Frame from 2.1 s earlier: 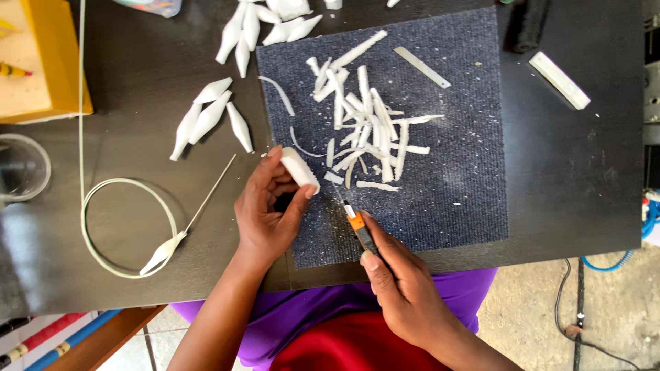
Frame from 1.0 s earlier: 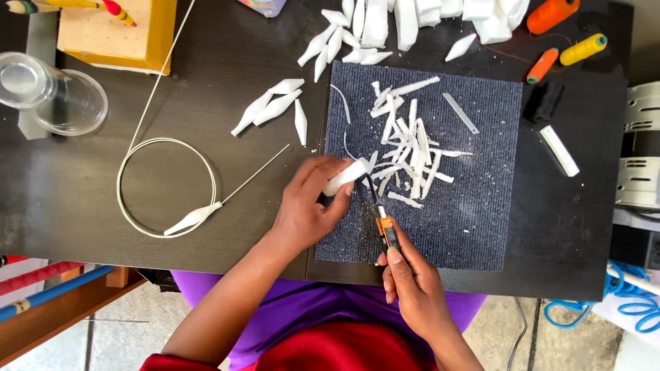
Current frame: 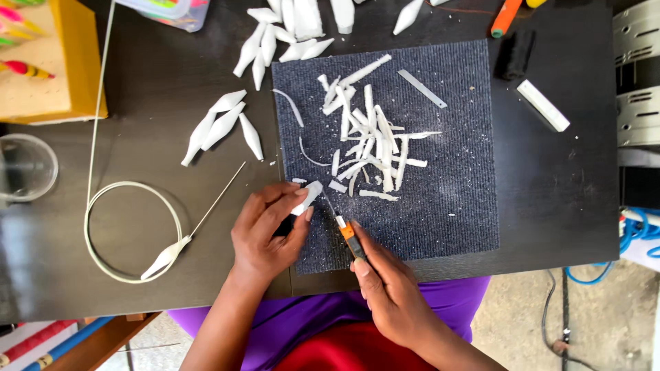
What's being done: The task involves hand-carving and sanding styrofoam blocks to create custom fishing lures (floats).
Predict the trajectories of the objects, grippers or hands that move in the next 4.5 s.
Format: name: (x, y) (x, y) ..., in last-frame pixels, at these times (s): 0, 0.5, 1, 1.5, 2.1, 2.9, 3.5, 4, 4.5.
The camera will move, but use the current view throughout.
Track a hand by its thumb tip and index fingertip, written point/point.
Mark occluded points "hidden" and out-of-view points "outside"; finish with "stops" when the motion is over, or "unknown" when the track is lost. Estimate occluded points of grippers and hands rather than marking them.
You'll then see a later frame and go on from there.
black and orange utility knife: (352, 240) (347, 242) (338, 225) (340, 221) (350, 229) (362, 228) (366, 235) (362, 233) (353, 237)
left hand: (307, 208)/(305, 194) (309, 203)/(295, 190) (310, 204)/(297, 195) (310, 202)/(298, 191) (311, 201)/(299, 191) (292, 201)/(276, 193) (298, 200)/(290, 193) (296, 204)/(291, 198) (296, 205)/(287, 189)
right hand: (362, 263)/(354, 224) (356, 268)/(352, 225) (346, 250)/(343, 208) (348, 245)/(344, 203) (357, 248)/(351, 210) (368, 250)/(362, 212) (374, 255)/(366, 216) (373, 252)/(365, 215) (363, 257)/(352, 217)

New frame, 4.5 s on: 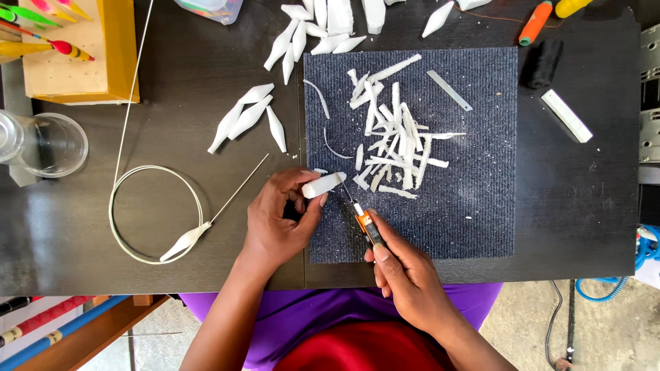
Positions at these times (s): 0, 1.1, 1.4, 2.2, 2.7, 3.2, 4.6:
white styrofoam stick: (324, 184) (340, 185) (336, 185) stops
black and orange utility knife: (371, 231) (367, 247) (369, 243) (364, 221) stops
left hand: (319, 194)/(312, 178) (335, 203)/(328, 193) (326, 204)/(320, 195) (326, 206)/(321, 200) stops
right hand: (381, 250)/(371, 212) (376, 274)/(371, 227) (377, 270)/(369, 224) (371, 249)/(367, 204) stops

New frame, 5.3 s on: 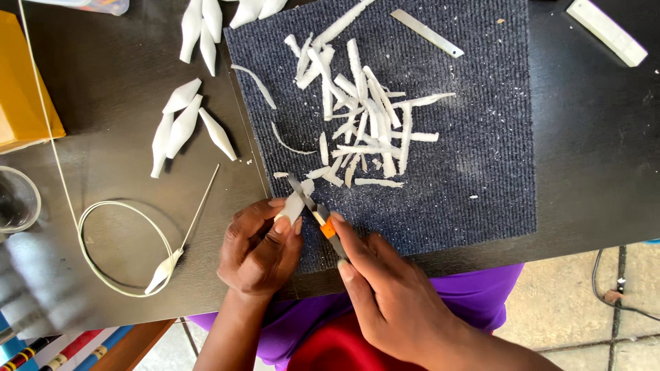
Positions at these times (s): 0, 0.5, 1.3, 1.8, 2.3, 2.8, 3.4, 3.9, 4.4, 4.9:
white styrofoam stick: (294, 203) (294, 205) (291, 206) (293, 204) (292, 205) (292, 203) (292, 204) (282, 195) (285, 200) (289, 202)
black and orange utility knife: (335, 241) (334, 228) (341, 259) (335, 238) (337, 240) (341, 239) (338, 229) (362, 242) (343, 255) (332, 245)
left hand: (297, 225)/(284, 223) (296, 225)/(284, 224) (293, 223)/(275, 223) (292, 222)/(281, 224) (291, 221)/(279, 224) (297, 220)/(283, 219) (302, 209)/(281, 218) (289, 206)/(261, 205) (283, 212)/(265, 212) (291, 215)/(273, 220)
right hand: (347, 270)/(336, 216) (347, 259)/(336, 205) (352, 294)/(342, 236) (349, 269)/(336, 215) (350, 270)/(337, 215) (352, 268)/(342, 214) (349, 259)/(340, 203) (372, 271)/(361, 218) (354, 287)/(342, 230) (344, 276)/(335, 223)

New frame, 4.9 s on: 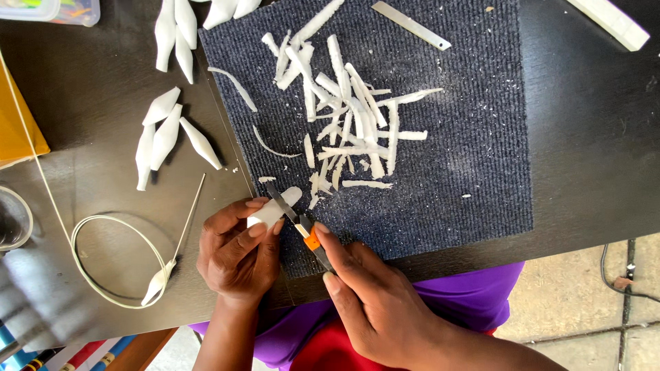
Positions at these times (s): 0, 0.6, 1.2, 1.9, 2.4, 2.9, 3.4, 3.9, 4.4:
black and orange utility knife: (320, 253) (323, 253) (337, 257) (339, 259) (348, 259) (349, 254) (333, 262) (341, 261) (323, 254)
right hand: (333, 284)/(322, 230) (336, 284)/(323, 228) (348, 289)/(336, 234) (351, 291)/(340, 235) (357, 290)/(347, 235) (359, 285)/(348, 231) (345, 295)/(336, 236) (352, 291)/(341, 239) (337, 285)/(325, 230)

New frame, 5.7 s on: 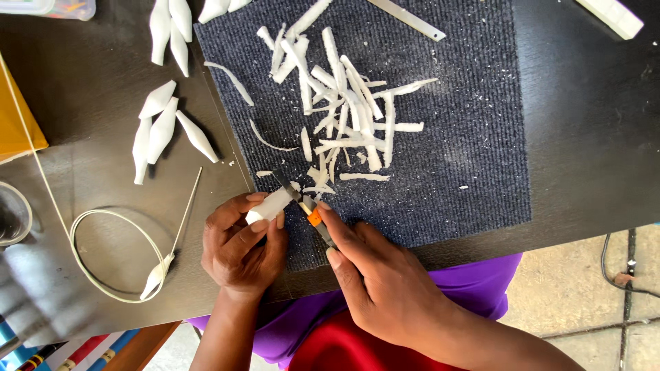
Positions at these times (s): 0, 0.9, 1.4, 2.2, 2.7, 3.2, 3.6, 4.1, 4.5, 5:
black and orange utility knife: (322, 230) (323, 255) (314, 242) (322, 245) (323, 241) (321, 230) (337, 236) (324, 253) (321, 248) (323, 243)
left hand: (277, 217)/(266, 225) (268, 213)/(247, 205) (276, 210)/(253, 208) (274, 210)/(250, 207) (281, 203)/(259, 203) (280, 201)/(261, 198) (272, 204)/(252, 199) (273, 204)/(254, 209) (278, 208)/(262, 211) (280, 207)/(266, 212)
right hand: (335, 261)/(323, 206) (335, 284)/(325, 227) (325, 272)/(315, 217) (332, 274)/(323, 221) (332, 269)/(322, 213) (331, 261)/(322, 204) (346, 264)/(336, 207) (336, 282)/(325, 224) (333, 277)/(321, 220) (334, 272)/(324, 214)

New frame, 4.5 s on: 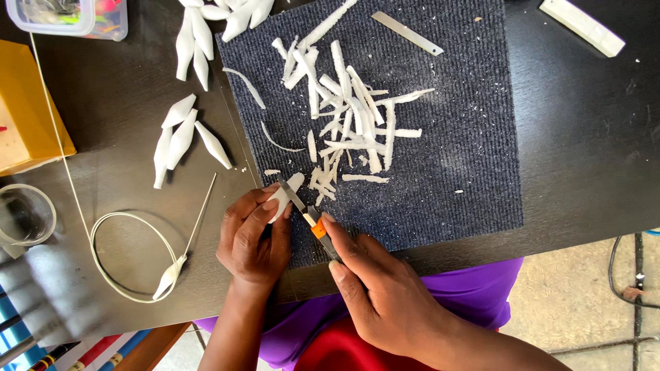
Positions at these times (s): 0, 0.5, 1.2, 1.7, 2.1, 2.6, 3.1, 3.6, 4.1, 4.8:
white styrofoam stick: (284, 197) (285, 198) (283, 198) (284, 195) (257, 196) (253, 210) (257, 217) (253, 223) (248, 208) (248, 208)
black and orange utility knife: (326, 241) (328, 237) (338, 234) (336, 225) (351, 223) (400, 205) (406, 154) (421, 152) stops
left hand: (286, 206)/(272, 207) (288, 205)/(276, 207) (286, 204)/(273, 205) (286, 203)/(273, 203) (254, 212)/(225, 214) (210, 240)/(216, 248) (226, 247)/(216, 223) (215, 258)/(207, 239) outside (39, 353)/(10, 324)
right hand: (337, 270)/(326, 217) (337, 266)/(329, 212) (346, 261)/(335, 208) (347, 251)/(337, 199) (356, 253)/(345, 203) (385, 250)/(379, 191) (370, 194)/(362, 153) (212, 78)/(175, 14) unknown

